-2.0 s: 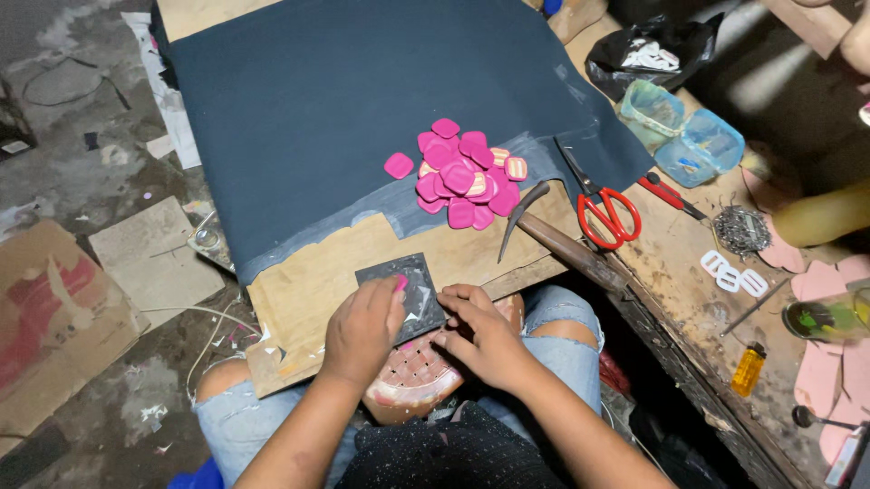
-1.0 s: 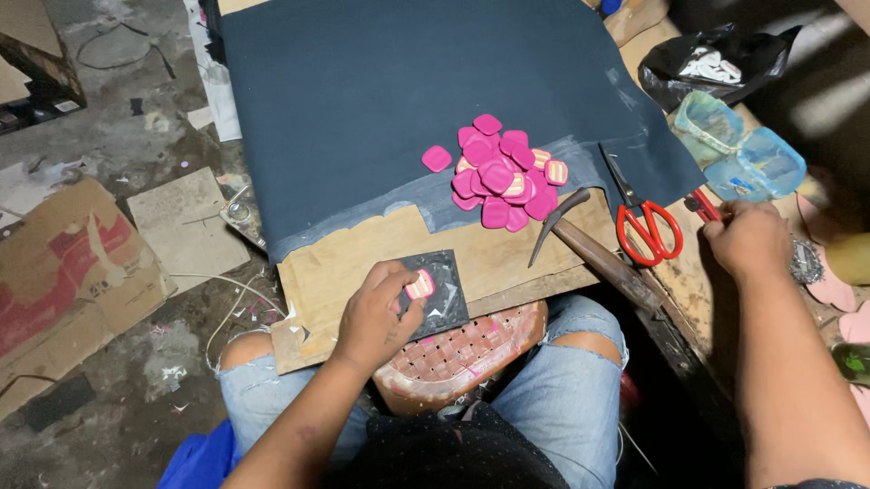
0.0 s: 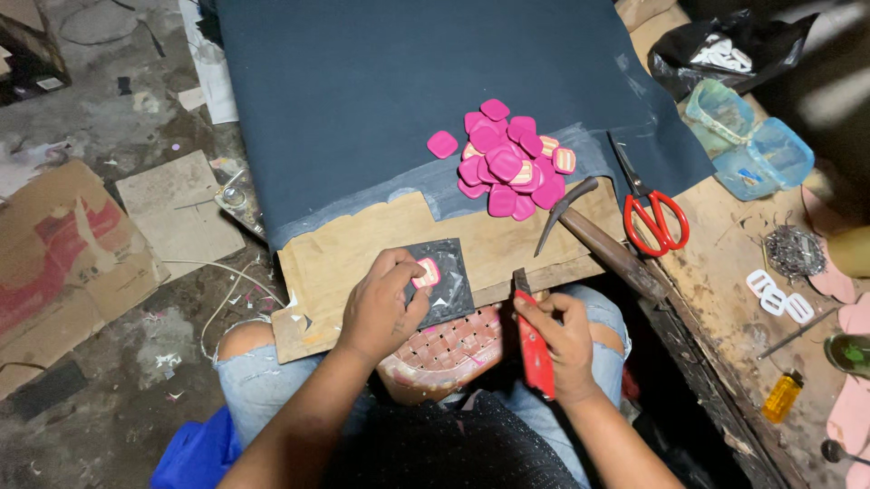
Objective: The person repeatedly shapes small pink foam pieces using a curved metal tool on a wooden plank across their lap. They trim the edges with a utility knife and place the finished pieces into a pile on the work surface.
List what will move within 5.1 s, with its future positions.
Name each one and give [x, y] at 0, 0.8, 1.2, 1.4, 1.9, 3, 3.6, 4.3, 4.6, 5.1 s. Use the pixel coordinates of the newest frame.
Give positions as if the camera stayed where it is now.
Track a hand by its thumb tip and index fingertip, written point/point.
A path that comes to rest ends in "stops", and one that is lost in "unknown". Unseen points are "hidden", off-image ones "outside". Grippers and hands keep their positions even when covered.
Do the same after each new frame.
red utility knife: [533, 340] [528, 329] [522, 302] [517, 316] [547, 300] [532, 345] [540, 339] [525, 307] [547, 335] [522, 276]
right hand: [522, 325]/[523, 300] [507, 337]/[525, 304] [514, 321]/[525, 287] [513, 334]/[520, 301] [536, 316]/[532, 298] [529, 319]/[513, 321] [533, 314]/[515, 314] [523, 327]/[529, 297] [544, 317]/[541, 279] [511, 300]/[490, 285]

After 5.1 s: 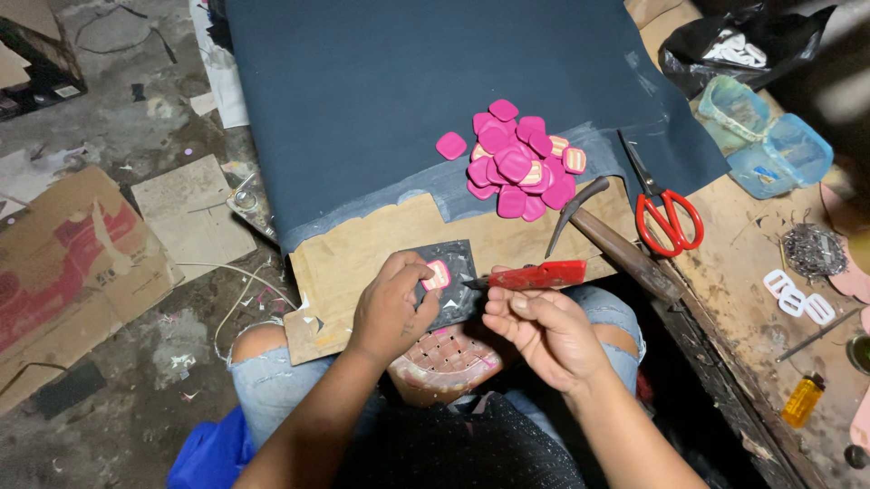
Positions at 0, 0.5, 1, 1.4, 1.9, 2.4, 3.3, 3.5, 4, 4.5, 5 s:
red utility knife: [533, 277] [542, 290] [514, 295] [507, 301] [497, 309] [507, 280] [474, 333] [479, 334] [501, 341] [583, 323] [559, 276]
pink foam square piece: [435, 276] [441, 276] [444, 276] [444, 278] [444, 275] [444, 275] [448, 272] [447, 273] [451, 278] [447, 277] [439, 245]
left hand: [436, 293]/[428, 278] [439, 296]/[433, 277] [445, 296]/[436, 279] [445, 295]/[439, 280] [443, 292]/[440, 280] [445, 295]/[439, 281] [441, 298]/[436, 284] [442, 297]/[435, 284] [444, 303]/[442, 294] [449, 297]/[434, 275] [432, 254]/[426, 247]
right hand: [521, 301]/[500, 287] [507, 288]/[503, 274] [480, 287]/[478, 264] [471, 291]/[472, 268] [463, 293]/[463, 274] [470, 284]/[468, 271] [456, 317]/[449, 283] [459, 326]/[454, 287] [471, 319]/[470, 297] [546, 303]/[533, 299] [540, 259]/[522, 258]

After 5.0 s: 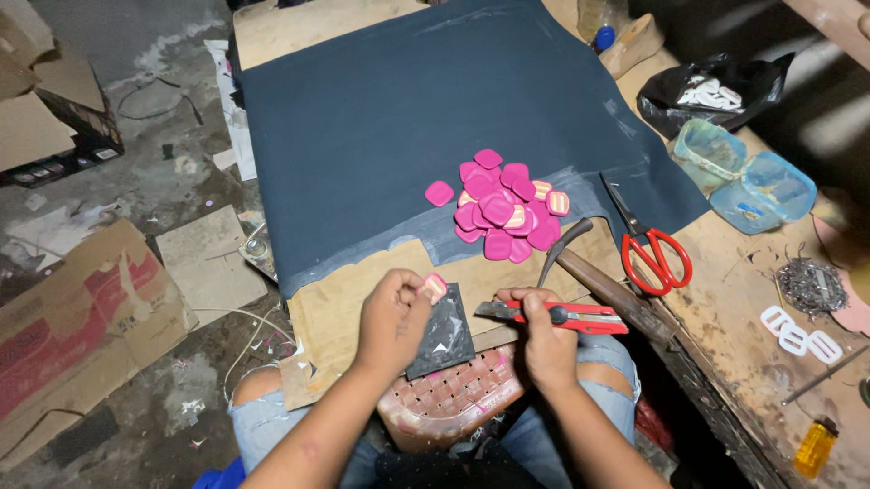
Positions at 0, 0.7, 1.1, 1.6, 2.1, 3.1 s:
red utility knife: [555, 315] [539, 317] [539, 314] [542, 313] [539, 324] [511, 338]
pink foam square piece: [432, 288] hidden hidden [403, 212] stops
pink foam square piece: [438, 193] [444, 196] [442, 196] [440, 315] [429, 322] [431, 322]
left hand: [427, 296]/[421, 289] [433, 205]/[443, 180] [427, 206]/[443, 181] [424, 319]/[429, 309] [431, 341]/[428, 317] [438, 339]/[430, 308]
right hand: [534, 298]/[517, 298] [515, 301]/[504, 295] [513, 297]/[502, 293] [517, 297]/[507, 292] [503, 311]/[505, 297] [478, 326]/[477, 305]

